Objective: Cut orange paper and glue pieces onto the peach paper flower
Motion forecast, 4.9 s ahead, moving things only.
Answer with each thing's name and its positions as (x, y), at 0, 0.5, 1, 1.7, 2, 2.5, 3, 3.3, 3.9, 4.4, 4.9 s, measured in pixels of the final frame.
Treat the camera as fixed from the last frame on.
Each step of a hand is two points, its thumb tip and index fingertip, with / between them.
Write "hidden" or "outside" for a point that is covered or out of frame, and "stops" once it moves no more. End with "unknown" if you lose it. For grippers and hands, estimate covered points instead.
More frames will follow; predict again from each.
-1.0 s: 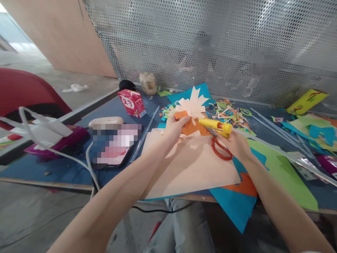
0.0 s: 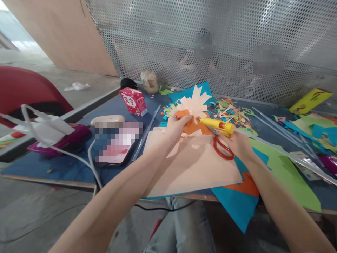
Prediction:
peach paper flower with orange center and loops: (192, 110) (192, 109) (192, 109) (194, 110) (193, 110) (193, 110) (189, 106) (192, 108) (206, 115) (215, 127) (218, 125)
yellow hot glue gun: (221, 126) (221, 126) (222, 126) (219, 128) (219, 127) (222, 126) (233, 116) (233, 115) (225, 120) stops
left hand: (192, 116)/(188, 115) (192, 116)/(187, 114) (192, 116)/(188, 114) (193, 117)/(189, 115) (192, 117)/(188, 114) (193, 117)/(188, 115) (190, 113)/(186, 110) (189, 113)/(184, 111) (198, 120)/(193, 115) (205, 126)/(200, 112) (205, 126)/(199, 107)
right hand: (218, 133)/(219, 132) (219, 131)/(220, 129) (221, 130)/(221, 131) (219, 134)/(220, 132) (220, 133)/(220, 131) (221, 132)/(221, 129) (227, 124)/(231, 123) (230, 122)/(232, 129) (226, 126)/(234, 113) (223, 133)/(216, 127) (225, 131)/(218, 125)

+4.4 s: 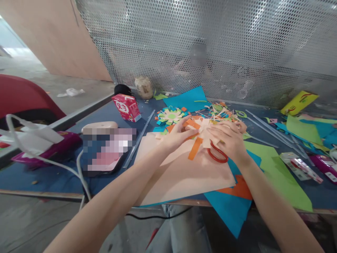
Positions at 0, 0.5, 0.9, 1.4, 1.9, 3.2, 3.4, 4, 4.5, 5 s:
peach paper flower with orange center and loops: (207, 131) (210, 129) (210, 133) (208, 131) (206, 133) (209, 133) (209, 134) (210, 135) (210, 135) (205, 137)
left hand: (197, 130)/(193, 116) (197, 130)/(191, 112) (203, 139)/(205, 118) (169, 113)/(165, 106) (199, 136)/(207, 121) (198, 137)/(209, 131) (204, 143)/(209, 132) (202, 140)/(209, 137) (202, 138)/(208, 133) (197, 130)/(203, 118)
right hand: (215, 136)/(208, 130) (217, 135)/(210, 128) (216, 138)/(207, 134) (215, 132)/(215, 136) (208, 138)/(208, 140) (218, 136)/(210, 131) (217, 136)/(210, 131) (217, 136)/(210, 132) (217, 136)/(210, 132) (214, 140)/(212, 141)

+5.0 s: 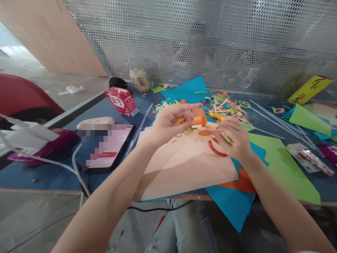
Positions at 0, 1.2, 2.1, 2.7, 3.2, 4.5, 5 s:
peach paper flower with orange center and loops: (204, 130) (206, 134) (203, 137) (202, 134) (211, 123) stops
left hand: (196, 123)/(202, 109) (192, 124)/(202, 112) (200, 126)/(200, 108) (201, 127)/(198, 104) unknown

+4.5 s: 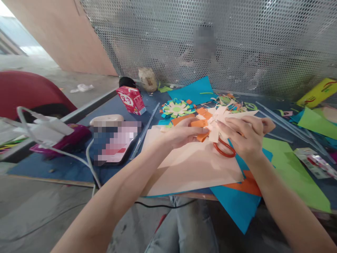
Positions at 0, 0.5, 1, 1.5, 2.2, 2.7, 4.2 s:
peach paper flower with orange center and loops: (219, 124) (217, 122) (217, 128) (206, 141) (207, 136) (213, 123) (209, 127)
left hand: (209, 132)/(206, 125) (207, 129)/(204, 124) (186, 106)/(186, 100) (209, 131)/(215, 110) (192, 101)/(188, 94) (189, 105)/(189, 97) (201, 118)/(205, 105)
right hand: (225, 130)/(218, 122) (224, 130)/(217, 123) (225, 126)/(225, 126) (213, 139)/(213, 140) (213, 135)/(215, 139) (219, 126)/(219, 124) (216, 130)/(219, 127)

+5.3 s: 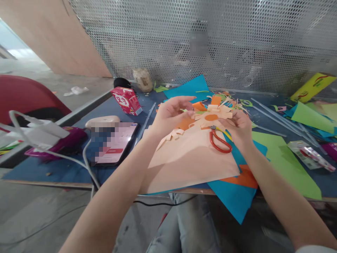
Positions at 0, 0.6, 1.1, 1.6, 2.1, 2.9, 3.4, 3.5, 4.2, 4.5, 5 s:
peach paper flower with orange center and loops: (211, 117) (211, 122) (212, 126) stops
left hand: (197, 114)/(196, 101) (195, 115)/(193, 104) (203, 126)/(206, 114) (203, 132)/(213, 122) (200, 122)/(203, 109) (205, 132)/(215, 123) (207, 134)/(221, 119) (207, 134)/(220, 117) (204, 132)/(216, 110) (204, 132)/(218, 112) (203, 131)/(215, 114)
right hand: (219, 120)/(226, 119) (220, 122)/(220, 123) (221, 128)/(219, 131) (222, 126)/(221, 127) (220, 128)/(216, 131) (217, 128)/(214, 129) (218, 128)/(215, 129) (218, 128)/(214, 129) (218, 127)/(215, 129) (219, 125)/(215, 128) (217, 127)/(214, 129)

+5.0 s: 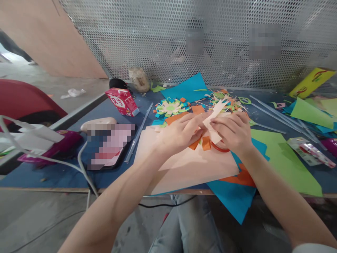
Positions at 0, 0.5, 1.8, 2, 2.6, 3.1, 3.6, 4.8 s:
peach paper flower with orange center and loops: (210, 126) (208, 126) (208, 125) (209, 126) (210, 125) (209, 125) (212, 125) (227, 101)
left hand: (200, 131)/(212, 113) (199, 123)/(199, 103) (198, 125)/(205, 118) (199, 129)/(209, 119) (202, 131)/(214, 124) (202, 131)/(216, 119) (203, 130)/(213, 116) (177, 101)/(172, 100)
right hand: (214, 126)/(211, 128) (216, 127)/(212, 129) (215, 127)/(213, 129) (214, 128)/(212, 129) (214, 126)/(212, 129) (212, 127)/(211, 128) (217, 124)/(212, 126) (236, 104)/(235, 110)

